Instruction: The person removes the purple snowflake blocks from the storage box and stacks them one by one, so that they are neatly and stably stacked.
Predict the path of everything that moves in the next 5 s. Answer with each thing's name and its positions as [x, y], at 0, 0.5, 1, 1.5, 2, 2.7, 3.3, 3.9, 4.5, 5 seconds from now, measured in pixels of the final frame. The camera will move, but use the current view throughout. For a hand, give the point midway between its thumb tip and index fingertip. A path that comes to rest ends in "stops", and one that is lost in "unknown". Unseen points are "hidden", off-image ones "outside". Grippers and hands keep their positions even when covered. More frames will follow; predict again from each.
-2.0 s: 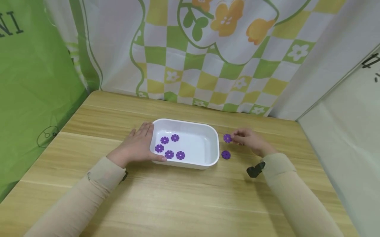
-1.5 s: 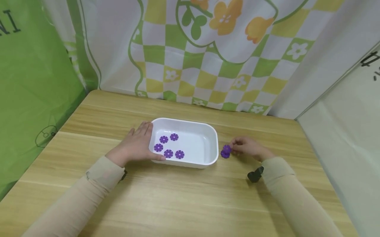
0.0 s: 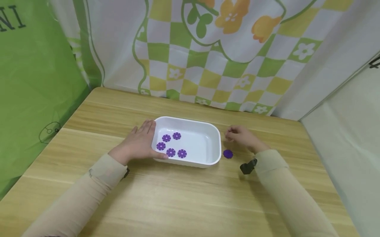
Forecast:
purple snowflake block: [182, 153] [182, 153] [182, 153] [182, 153] [181, 153] [182, 150] [196, 133] [216, 133] [232, 139] [232, 148]
right hand: [227, 135] [200, 128] [184, 139] [184, 148] [186, 152] [186, 146] [200, 132] [221, 131] [236, 136] [237, 146]

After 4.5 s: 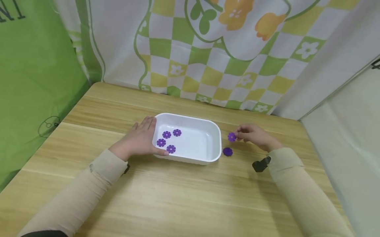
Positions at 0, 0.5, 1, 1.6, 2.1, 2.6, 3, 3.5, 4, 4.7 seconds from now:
purple snowflake block: [232, 137] [232, 146] [231, 150] stops
right hand: [236, 135] [237, 145] [236, 147] [234, 147] [234, 147] [227, 134] [204, 125] [185, 125] [181, 131] [181, 136]

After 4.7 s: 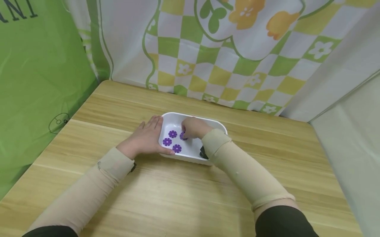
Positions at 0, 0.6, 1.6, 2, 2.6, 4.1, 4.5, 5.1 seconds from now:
purple snowflake block: [183, 136] [192, 135] [201, 130] [211, 126] [225, 128] [236, 151] stops
right hand: [187, 136] [195, 131] [207, 129] [217, 127] [231, 128] [242, 150] [241, 150] [238, 139]

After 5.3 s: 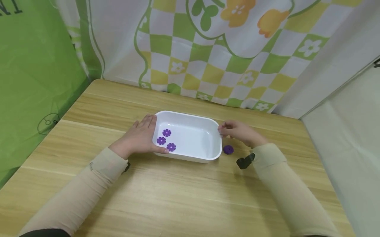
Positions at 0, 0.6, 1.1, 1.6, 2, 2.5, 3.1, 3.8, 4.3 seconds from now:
purple snowflake block: [171, 147] [171, 147] [171, 147] [170, 147] [171, 145] [173, 136] [182, 129] [194, 122] [203, 123]
right hand: [221, 131] [194, 122] [180, 138] [174, 145] [175, 146] [176, 141] [186, 128] [200, 122] [210, 122]

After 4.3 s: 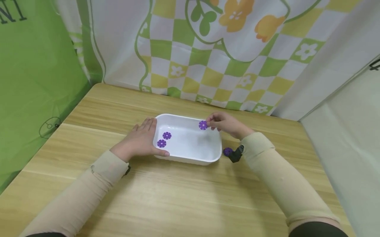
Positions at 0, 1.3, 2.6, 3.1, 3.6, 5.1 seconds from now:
purple snowflake block: [203, 125] [231, 142] [229, 151] stops
right hand: [209, 124] [236, 141] [234, 148] [223, 130] [195, 125] [172, 135]

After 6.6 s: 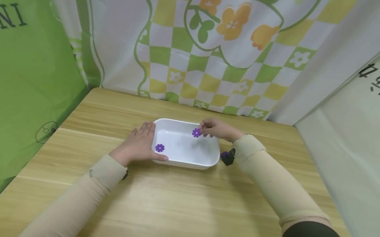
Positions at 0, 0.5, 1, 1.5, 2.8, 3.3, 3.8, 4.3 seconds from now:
purple snowflake block: [197, 132] [214, 133] [226, 140] [230, 151] [226, 155] [226, 155] hidden hidden
right hand: [202, 132] [219, 132] [232, 140] [234, 150] [232, 141] [201, 126] [172, 134] [164, 142]

